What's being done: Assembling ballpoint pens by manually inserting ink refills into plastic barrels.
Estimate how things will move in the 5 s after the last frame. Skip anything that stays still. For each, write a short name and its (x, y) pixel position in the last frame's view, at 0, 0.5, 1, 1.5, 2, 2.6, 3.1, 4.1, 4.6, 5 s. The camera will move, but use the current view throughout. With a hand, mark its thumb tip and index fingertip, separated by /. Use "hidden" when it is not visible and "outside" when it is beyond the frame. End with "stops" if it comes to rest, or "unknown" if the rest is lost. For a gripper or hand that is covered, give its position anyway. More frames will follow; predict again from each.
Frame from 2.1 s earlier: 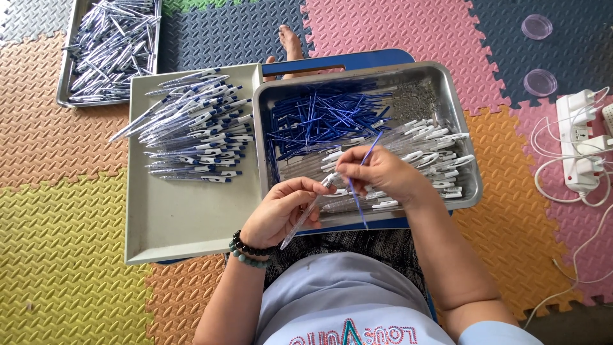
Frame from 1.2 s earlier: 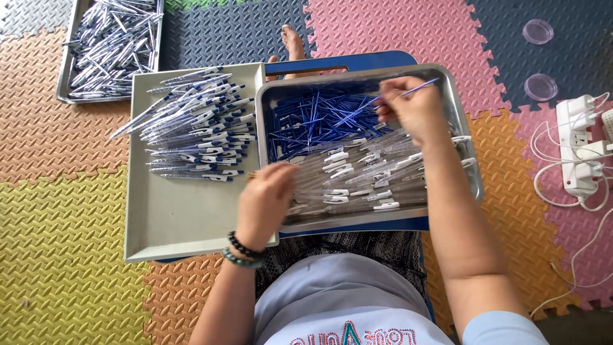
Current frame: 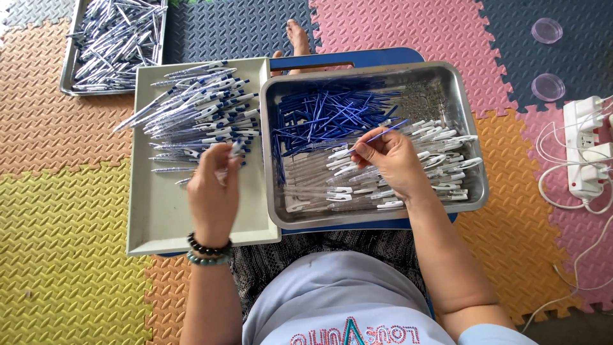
thin blue ink refill: (379, 135) (352, 156) (350, 163) (348, 167) (347, 176) (366, 148) (366, 149) (370, 152) (371, 153) (377, 149)
clear pen barrel with white clip: (223, 165) (322, 184) (321, 184) (321, 185) (322, 186) (326, 199) (328, 202) stops
left hand: (235, 159)/(230, 146) (323, 184)/(308, 150) (324, 184)/(309, 152) (326, 184)/(310, 152) (325, 185)/(309, 153) (334, 197)/(330, 167) (333, 202)/(332, 173) stops
right hand: (354, 145)/(357, 143) (327, 166)/(335, 160) (323, 172)/(333, 166) (323, 171)/(333, 169) (322, 176)/(329, 175) (335, 152)/(333, 160) (333, 158)/(335, 161) (338, 154)/(333, 157) (334, 158)/(332, 161) (342, 148)/(334, 149)

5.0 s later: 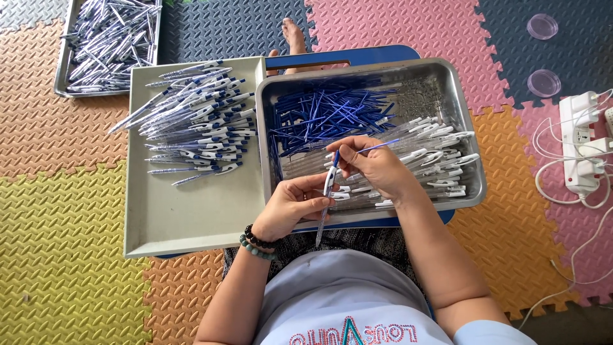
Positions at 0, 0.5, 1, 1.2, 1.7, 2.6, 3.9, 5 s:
thin blue ink refill: (374, 148) (376, 148) (375, 150) (385, 139) (369, 148) (395, 145) (395, 135) (371, 147)
clear pen barrel with white clip: (325, 205) (325, 206) (325, 206) (323, 208) (319, 205) (300, 214) (284, 192) hidden
blue ink refill with plunger: (330, 179) (332, 184) (333, 178) (338, 167) (340, 166) (341, 165) hidden hidden
left hand: (328, 203)/(330, 175) (330, 205)/(331, 175) (329, 205)/(332, 176) (329, 206)/(333, 177) (319, 189)/(322, 160) (309, 197)/(319, 194) (293, 173)/(305, 168) (242, 164)/(250, 157)
right hand: (339, 147)/(331, 148) (338, 153)/(334, 152) (338, 155)/(332, 152) (351, 142)/(344, 139) (332, 145)/(326, 146) (358, 138)/(355, 139) (362, 124)/(358, 123) (371, 151)/(367, 142)

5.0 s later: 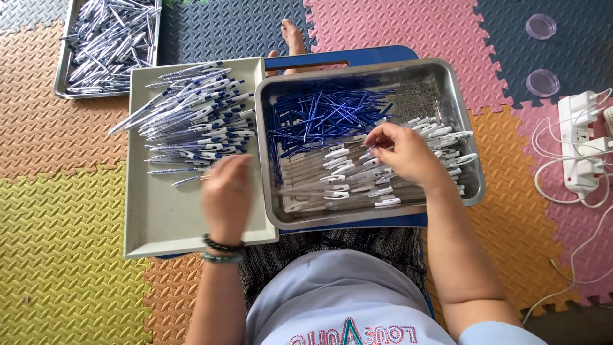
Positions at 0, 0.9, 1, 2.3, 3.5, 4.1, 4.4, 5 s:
thin blue ink refill: (372, 149) (393, 129) (394, 129) (356, 162) (377, 149) stops
clear pen barrel with white clip: hidden (218, 168) (221, 166) (326, 187) (329, 191) (334, 203) stops
left hand: (243, 165)/(251, 159) (235, 163)/(232, 155) (236, 160)/(233, 150) (324, 177)/(320, 155) (330, 180)/(329, 159) (338, 191)/(342, 171) stops
right hand: (372, 152)/(367, 143) (366, 140)/(369, 138) (367, 139)/(370, 137) (328, 170)/(332, 165) (349, 156)/(348, 149) (344, 155)/(342, 159) (347, 149)/(339, 152) (345, 153)/(342, 156)

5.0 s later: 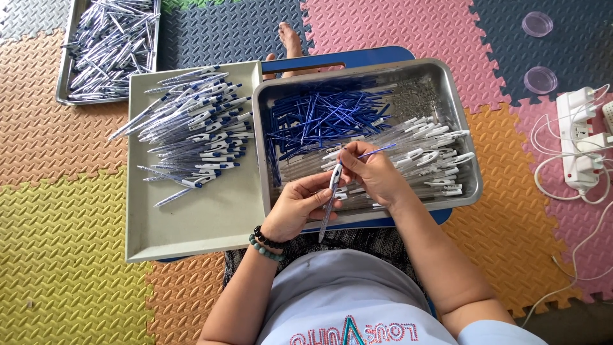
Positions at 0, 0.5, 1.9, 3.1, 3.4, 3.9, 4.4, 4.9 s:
thin blue ink refill: (372, 152) (374, 152) (355, 158) (460, 120) (454, 117) (413, 145) (462, 115) (358, 152)
clear pen barrel with white clip: (329, 202) (330, 201) (309, 189) (301, 199) (322, 192) hidden hidden hidden
blue ink refill with plunger: hidden hidden hidden (410, 97) (428, 103) (354, 149) (414, 103) hidden
left hand: (334, 190)/(338, 170) (334, 190)/(338, 170) (310, 174)/(321, 171) (309, 181)/(317, 165) (331, 181)/(330, 166) (326, 165)/(323, 141) (300, 156)/(302, 151) (320, 162)/(321, 155)
right hand: (341, 153)/(338, 156) (341, 153)/(339, 158) (334, 151)/(326, 165) (435, 96)/(443, 88) (440, 105)/(444, 96) (369, 148)/(375, 132) (424, 104)/(433, 100) (326, 160)/(326, 155)

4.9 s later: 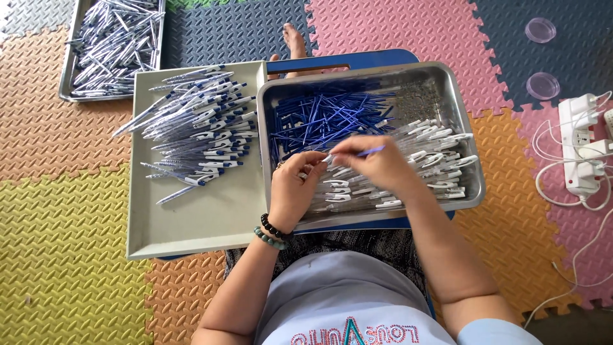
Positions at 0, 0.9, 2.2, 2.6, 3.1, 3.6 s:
thin blue ink refill: (362, 153) (440, 107) (355, 168) (356, 173) (355, 178) (355, 182)
clear pen barrel with white clip: hidden (184, 182) (321, 188) stops
left hand: (323, 163)/(325, 156) (183, 176)/(185, 172) (324, 181)/(321, 158) (325, 185)/(317, 159) stops
right hand: (330, 161)/(330, 156) (422, 115)/(422, 106) (333, 172)/(339, 166) (327, 177)/(338, 173) (325, 177)/(337, 176) (327, 179)/(336, 178)

